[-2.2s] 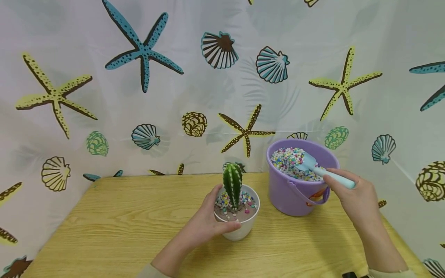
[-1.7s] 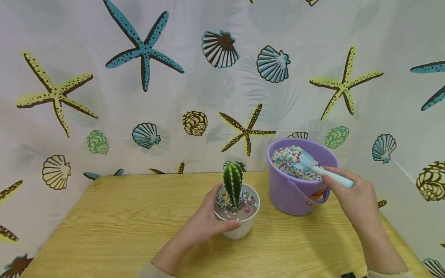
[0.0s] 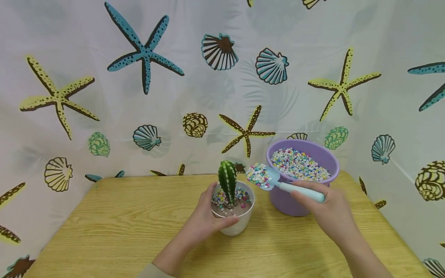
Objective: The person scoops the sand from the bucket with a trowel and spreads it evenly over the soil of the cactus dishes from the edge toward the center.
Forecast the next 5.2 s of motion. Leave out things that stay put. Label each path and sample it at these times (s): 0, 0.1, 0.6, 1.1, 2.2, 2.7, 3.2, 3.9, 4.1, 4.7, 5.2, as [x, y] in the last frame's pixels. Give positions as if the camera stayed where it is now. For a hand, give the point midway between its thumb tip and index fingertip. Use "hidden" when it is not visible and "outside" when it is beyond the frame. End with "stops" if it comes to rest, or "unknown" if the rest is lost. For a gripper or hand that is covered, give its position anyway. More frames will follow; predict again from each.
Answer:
light blue plastic trowel: [280, 183] [277, 185] [269, 192] [265, 195] [265, 197] [266, 196] stops
right hand: [274, 182] [272, 184] [264, 190] [260, 194] stops

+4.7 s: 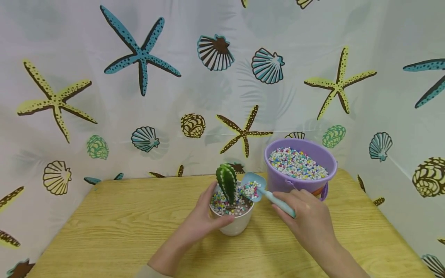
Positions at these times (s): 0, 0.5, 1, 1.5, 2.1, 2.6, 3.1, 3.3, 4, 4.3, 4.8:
light blue plastic trowel: [264, 193] [264, 192] [265, 191] [264, 191] [264, 191] [263, 191] [263, 191] [263, 191] [266, 187] [272, 181] [291, 169]
right hand: [257, 195] [257, 195] [257, 195] [256, 195] [256, 194] [255, 195] [255, 195] [255, 194] [258, 191] [265, 185] [282, 173]

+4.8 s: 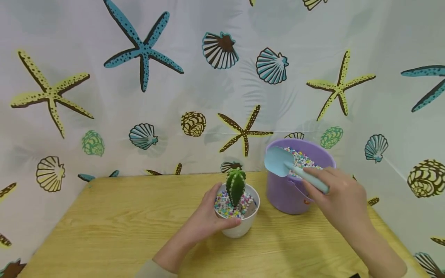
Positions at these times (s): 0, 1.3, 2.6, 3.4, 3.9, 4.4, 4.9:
light blue plastic trowel: [293, 168] [316, 171] [305, 170] [299, 166] [297, 164] [294, 161] [295, 160]
right hand: [284, 173] [305, 168] [289, 168] [284, 164] [284, 161] [281, 160] [282, 158]

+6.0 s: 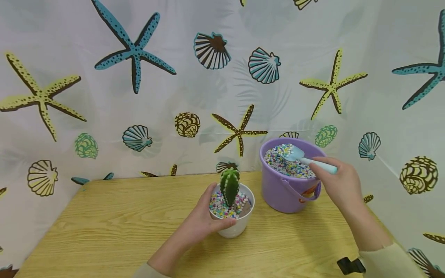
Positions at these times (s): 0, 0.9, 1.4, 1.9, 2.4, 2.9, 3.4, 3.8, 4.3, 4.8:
light blue plastic trowel: [303, 158] [303, 165] [303, 167] [301, 167] [290, 170] [283, 175] [277, 179] [275, 181] [271, 185] [266, 189]
white pot with cactus: [232, 208] [232, 208] [232, 209] [232, 209] [231, 209] [232, 209] [231, 208] [231, 205] [230, 200] [229, 199]
right hand: [291, 159] [291, 165] [291, 167] [289, 168] [282, 171] [275, 175] [271, 178] [270, 180] [265, 183] [260, 188]

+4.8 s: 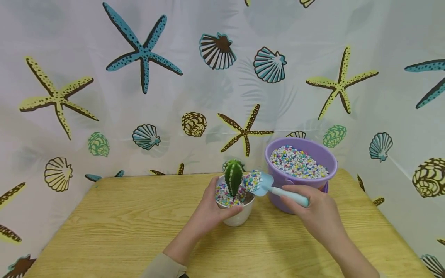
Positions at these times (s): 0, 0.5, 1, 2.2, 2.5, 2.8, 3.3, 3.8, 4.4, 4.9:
white pot with cactus: [234, 198] [234, 198] [234, 198] [236, 200] [236, 200] [237, 201] [239, 202] [239, 203] stops

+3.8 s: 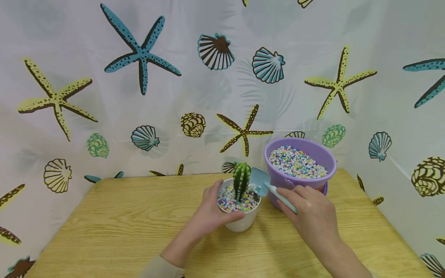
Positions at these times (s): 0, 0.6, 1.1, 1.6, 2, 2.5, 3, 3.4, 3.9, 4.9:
light blue plastic trowel: [268, 187] [268, 186] [268, 187] [269, 186] [274, 184] [278, 180] [286, 176] [296, 170] [306, 167] [314, 162]
right hand: [261, 192] [260, 192] [260, 191] [262, 190] [265, 187] [269, 184] [277, 179] [286, 175] [295, 171] [303, 161]

